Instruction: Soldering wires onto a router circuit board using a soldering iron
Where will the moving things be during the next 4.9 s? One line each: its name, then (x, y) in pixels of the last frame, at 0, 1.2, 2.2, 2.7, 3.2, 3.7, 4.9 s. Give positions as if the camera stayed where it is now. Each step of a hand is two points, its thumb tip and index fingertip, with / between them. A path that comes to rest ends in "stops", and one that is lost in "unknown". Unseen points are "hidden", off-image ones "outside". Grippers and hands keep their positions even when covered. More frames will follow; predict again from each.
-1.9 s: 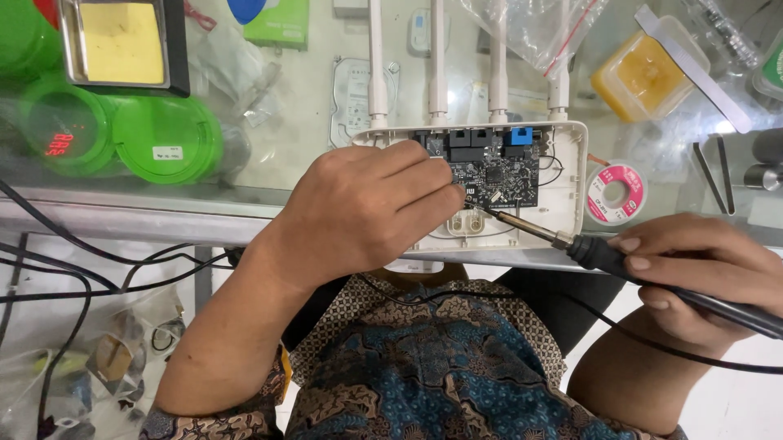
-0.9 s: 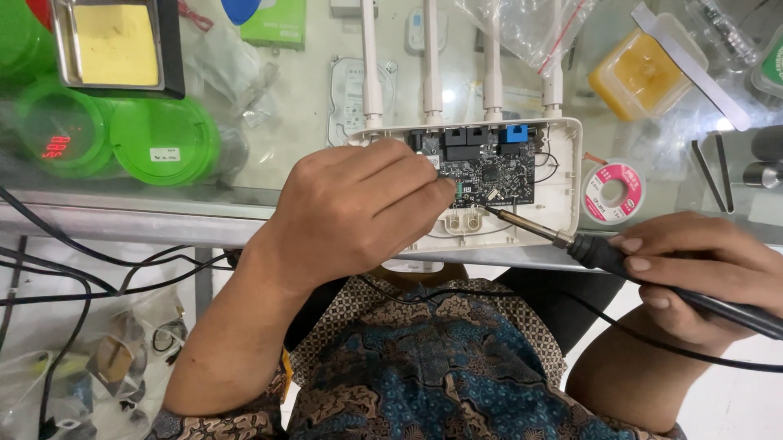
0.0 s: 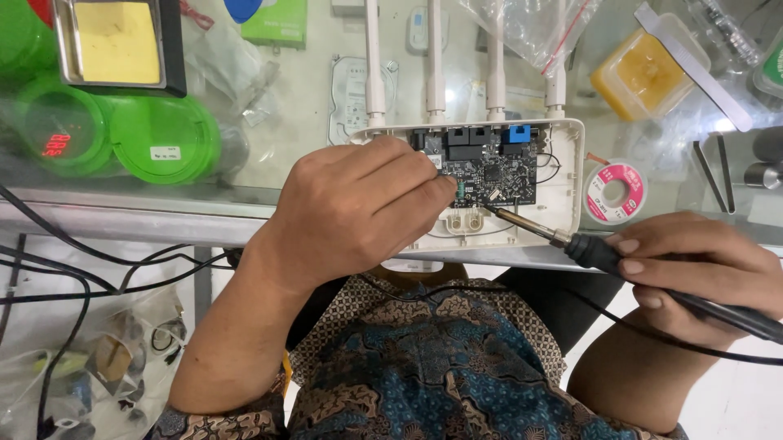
black-handled soldering iron: (617, 263) (584, 287) (556, 296) (567, 302) (548, 319) (545, 318) (533, 303)
right hand: (647, 290)/(627, 268) (605, 329)/(587, 315) (558, 315)/(557, 309) (570, 331)/(577, 308) (553, 344)/(559, 324) (552, 344)/(555, 327) (532, 326)/(526, 325)

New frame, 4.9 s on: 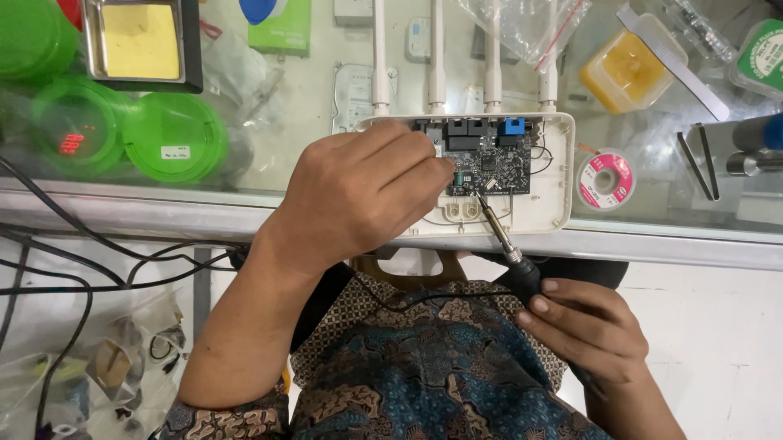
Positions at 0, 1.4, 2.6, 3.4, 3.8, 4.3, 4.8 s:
black-handled soldering iron: (530, 291) (637, 239) (612, 238) (598, 233) stops
left hand: (449, 149)/(427, 173) (428, 177)/(428, 190) (422, 171)/(420, 195) stops
right hand: (529, 313)/(523, 311) (697, 270)/(674, 242) (660, 248)/(646, 231) (644, 241)/(627, 231) (641, 244)/(626, 229) stops

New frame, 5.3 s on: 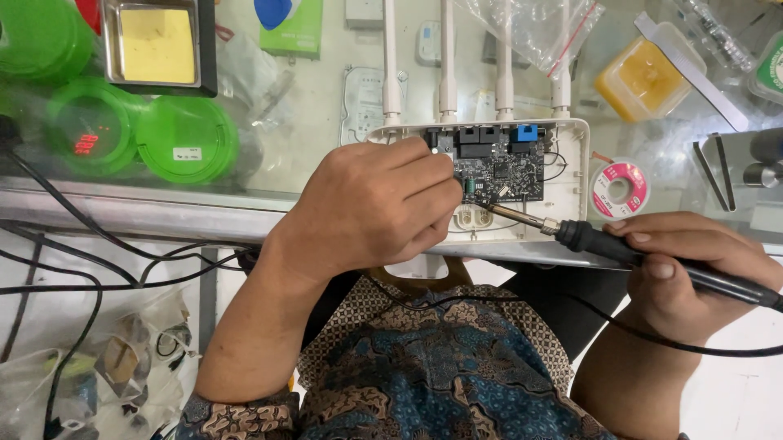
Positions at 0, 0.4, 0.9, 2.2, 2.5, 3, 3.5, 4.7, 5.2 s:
black-handled soldering iron: (606, 244) (605, 245) (605, 245) (608, 247) (606, 246) (606, 246) (603, 245) (578, 280) (587, 267)
right hand: (653, 255)/(637, 239) (655, 256)/(639, 240) (652, 255)/(636, 239) (662, 257)/(641, 240) (656, 259)/(637, 239) (658, 259)/(639, 240) (649, 261)/(635, 240) (589, 309)/(598, 281) (616, 297)/(613, 268)

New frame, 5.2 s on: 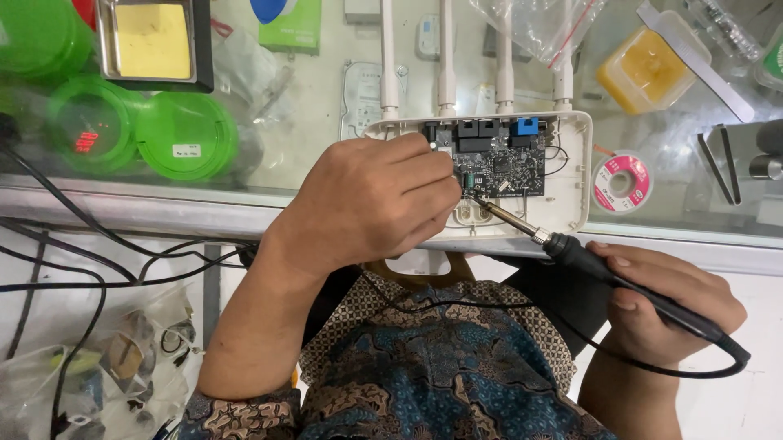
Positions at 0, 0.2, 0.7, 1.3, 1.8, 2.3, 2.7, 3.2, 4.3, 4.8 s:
black-handled soldering iron: (589, 263) (593, 259) (626, 252) outside (771, 152) (768, 141) (754, 140) (757, 174) (607, 226) (603, 230)
small blue spool of solder wire: hidden hidden hidden (331, 168) (333, 161) (341, 159) (333, 161) (344, 162) (355, 185) (353, 185)
left hand: (448, 172)/(428, 200) (445, 171)/(428, 200) (433, 177)/(455, 190) (367, 130)/(372, 138) (363, 129)/(371, 134) (369, 128)/(377, 133) (364, 130)/(372, 135) (373, 130)/(376, 136) (391, 146)/(388, 160) (385, 146)/(388, 163)
right hand: (618, 293)/(614, 264) (628, 282)/(621, 257) (679, 278)/(652, 244) outside outside outside/(782, 138) outside/(772, 129) outside/(782, 167) (654, 222)/(634, 213) (635, 244)/(630, 223)

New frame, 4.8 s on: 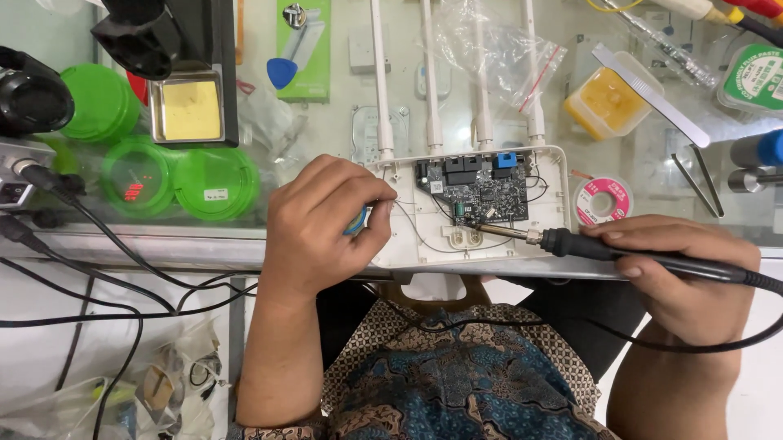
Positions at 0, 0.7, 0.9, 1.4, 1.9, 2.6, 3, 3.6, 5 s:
black-handled soldering iron: (591, 248) (583, 263) (582, 265) (580, 271) (583, 260) (585, 253) stops
small blue spool of solder wire: (355, 220) (355, 219) (355, 219) (354, 221) (356, 221) hidden hidden (398, 189) (402, 196)
left hand: (380, 185)/(384, 199) (380, 186)/(384, 197) (380, 185)/(384, 197) (380, 187)/(384, 198) (384, 186)/(385, 197) (439, 211)/(435, 225) (437, 197)/(442, 206) (427, 181)/(439, 209) (423, 180)/(428, 214)
right hand: (620, 259)/(616, 240) (603, 292)/(603, 263) (603, 294)/(610, 275) (612, 306)/(603, 294) (605, 291)/(611, 259) (608, 272)/(611, 244) stops

